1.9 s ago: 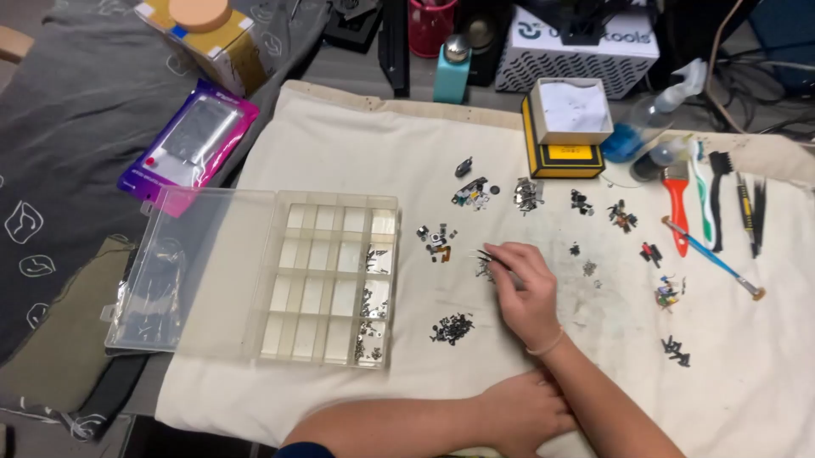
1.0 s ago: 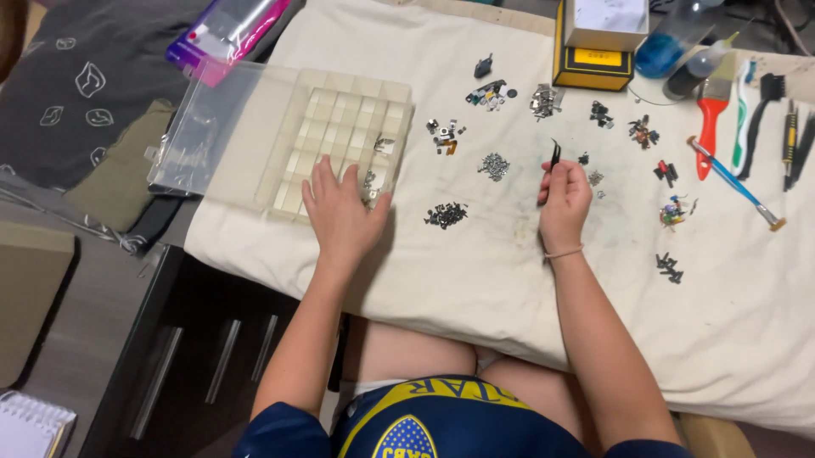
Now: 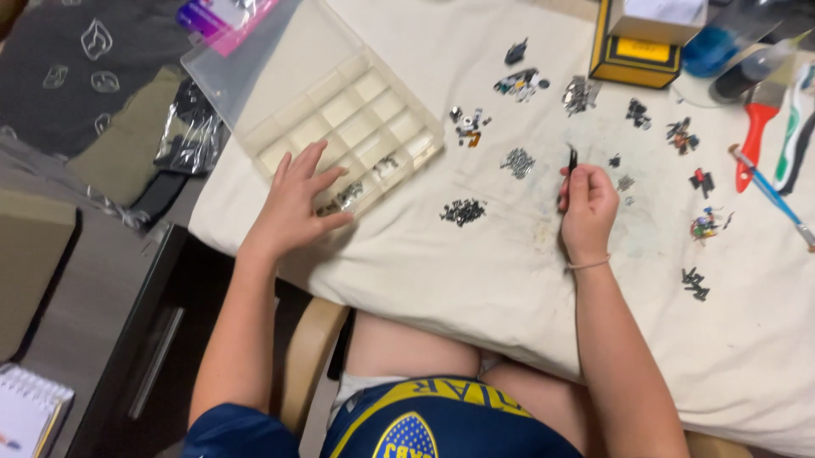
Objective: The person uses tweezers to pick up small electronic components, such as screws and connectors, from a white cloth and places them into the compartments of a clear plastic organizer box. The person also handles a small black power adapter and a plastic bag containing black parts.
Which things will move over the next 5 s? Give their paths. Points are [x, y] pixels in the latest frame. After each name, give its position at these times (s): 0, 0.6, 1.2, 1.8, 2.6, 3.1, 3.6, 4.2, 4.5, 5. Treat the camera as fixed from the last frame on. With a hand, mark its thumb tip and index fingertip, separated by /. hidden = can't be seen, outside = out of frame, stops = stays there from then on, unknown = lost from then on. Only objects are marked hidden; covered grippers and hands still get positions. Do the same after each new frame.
clear plastic organizer box: [339, 137] [351, 142] [356, 140] [358, 125] stops
black curved tweezers: [572, 164] [565, 171] [560, 172] [564, 174] [561, 176] [473, 124] [472, 126] [485, 123] stops
left hand: [359, 221]/[344, 173] [319, 219]/[334, 167] [369, 202]/[349, 160] [375, 187]/[351, 146] [555, 338]/[543, 329] [547, 351]/[549, 350] [549, 349]/[549, 350] [548, 350]/[554, 349] [532, 237]/[525, 228] [461, 131]/[446, 105]
right hand: [581, 167]/[564, 173] [574, 174]/[559, 177] [568, 176]/[555, 178] [570, 176]/[560, 173] [559, 171]/[557, 160] [477, 124]/[467, 124] [477, 125]/[466, 127] [479, 121]/[475, 117] [475, 130]/[472, 125] [475, 127]/[466, 120]

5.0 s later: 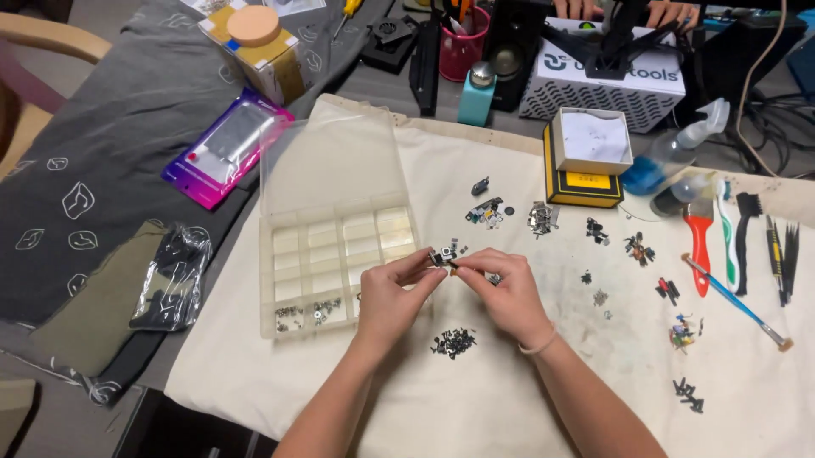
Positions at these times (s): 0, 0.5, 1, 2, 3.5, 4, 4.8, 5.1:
black curved tweezers: [463, 268] [458, 277] [446, 294] [468, 252] [435, 281] [434, 286] [498, 246] [499, 248]
small black camera module: [436, 258] [408, 293] stops
small black square component: [447, 262] [431, 273] [415, 289] [395, 290] [395, 290] [395, 290] hidden hidden
left hand: [445, 274]/[427, 247] [411, 305]/[405, 290] [407, 328]/[402, 307] outside outside outside outside outside
right hand: [457, 268]/[449, 263] [452, 281]/[444, 275] [438, 294]/[429, 290] [467, 253]/[460, 248] [434, 283]/[427, 282] [435, 288]/[427, 285] [495, 246]/[491, 239] [497, 252]/[495, 246]

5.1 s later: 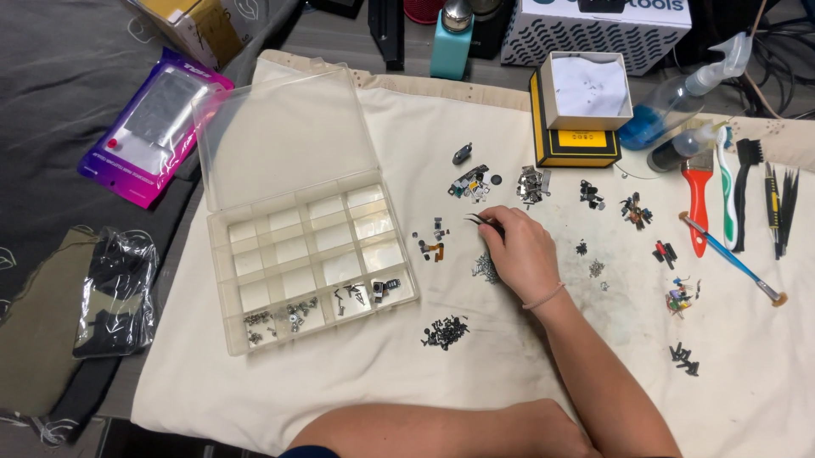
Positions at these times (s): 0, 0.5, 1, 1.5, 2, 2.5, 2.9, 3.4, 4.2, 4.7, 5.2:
black curved tweezers: [488, 223] [484, 220] [468, 227] [464, 229] [436, 249] [438, 237] [437, 234] [438, 229] [429, 257] [461, 248] [459, 246]
left hand: outside outside/[597, 449] outside outside outside outside outside outside outside outside outside
right hand: [486, 227]/[483, 220] [483, 224]/[476, 215] [469, 230]/[464, 223] [462, 230]/[457, 227] [435, 249]/[426, 238] [439, 237]/[432, 230] [442, 234]/[434, 228] [441, 230]/[434, 224] [433, 261]/[422, 250] [459, 247]/[452, 240] [456, 246]/[449, 242]

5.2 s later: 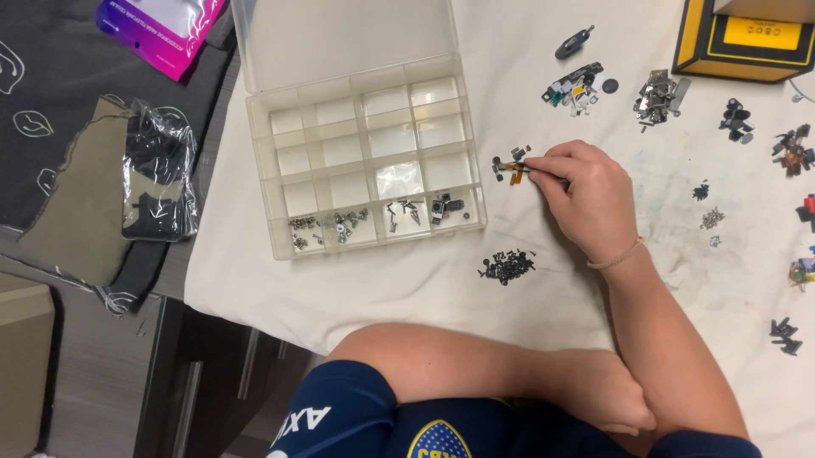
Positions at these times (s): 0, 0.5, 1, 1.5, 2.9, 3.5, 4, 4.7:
black curved tweezers: [539, 172] [553, 168] [519, 181] [525, 171] [499, 199] [686, 260] [706, 276] [751, 307]
orange flex cable component: [514, 172] [518, 162] [445, 217] stops
tiny round-lens camera part: [497, 160] [497, 160] [497, 160] [497, 160] [469, 196] [656, 235] [673, 249] [722, 273]
left hand: [633, 430]/[628, 422] [634, 431]/[632, 422] [656, 429]/[663, 425] [633, 429]/[630, 424] [641, 440]/[649, 433] [637, 241]/[663, 225] [656, 245]/[660, 247] [721, 233]/[714, 232]
right hand: [535, 171]/[527, 165] [541, 164]/[533, 160] [525, 180]/[514, 168] [528, 174]/[523, 163] [510, 201]/[501, 194] [680, 247]/[679, 240] [697, 268]/[696, 258] [749, 302]/[746, 292]

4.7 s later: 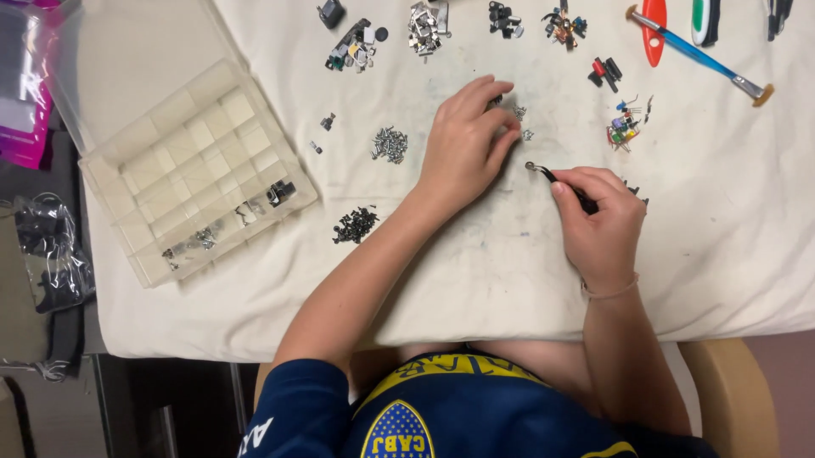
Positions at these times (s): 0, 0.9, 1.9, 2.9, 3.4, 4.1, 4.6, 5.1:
black curved tweezers: [565, 187] [572, 179] [569, 183] [286, 189] [359, 118] [359, 116] [365, 114] [360, 119]
tiny round-lens camera part: [530, 165] [540, 156] [539, 161] [255, 198] hidden hidden hidden hidden
left hand: [515, 129]/[511, 130] [521, 128]/[520, 136] [496, 115]/[506, 113] [492, 301]/[480, 300] stops
right hand: [562, 182]/[556, 175] [570, 175]/[564, 168] [567, 179]/[560, 172] [292, 190]/[281, 185] [356, 122]/[351, 113] [361, 116]/[353, 117] [367, 115]/[365, 113] [360, 121]/[355, 116]

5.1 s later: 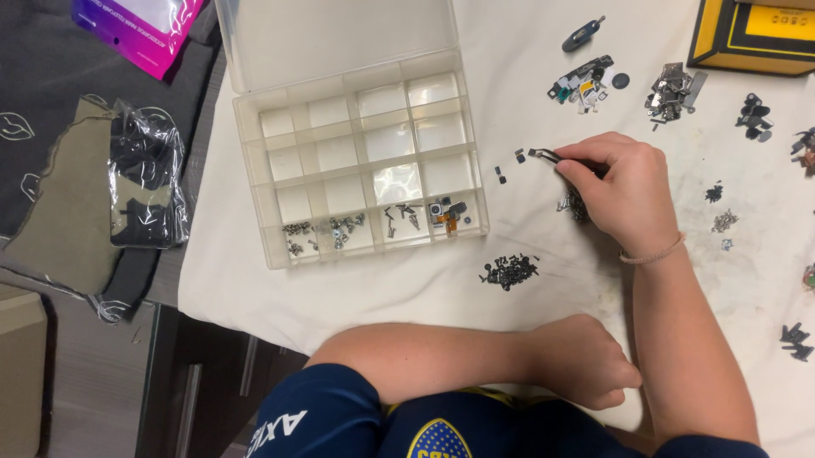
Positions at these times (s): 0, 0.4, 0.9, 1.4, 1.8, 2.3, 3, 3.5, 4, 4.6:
black curved tweezers: [563, 160] [506, 209] [554, 170] [552, 171] [505, 211] [539, 187] [545, 176] [535, 168] [535, 169] [493, 219]
small black and silver flex connector: [500, 174] [500, 174] [500, 174] [500, 174] [500, 174] [500, 174] [507, 160] [505, 160] [508, 160] [464, 217]
left hand: [614, 385]/[601, 381] [622, 386]/[623, 385] [612, 383]/[601, 380] [613, 388]/[598, 381] [626, 388]/[626, 385] [616, 383]/[609, 384] [615, 383]/[608, 382] [617, 386]/[609, 383] [615, 385]/[608, 384] [621, 390]/[627, 389]
right hand: [564, 163]/[557, 154] [504, 215]/[494, 202] [552, 175]/[549, 163] [552, 173]/[543, 166] [504, 214]/[496, 204] [537, 193]/[533, 181] [547, 185]/[541, 174] [546, 170]/[536, 164] [543, 169]/[531, 165] [504, 221]/[490, 213]

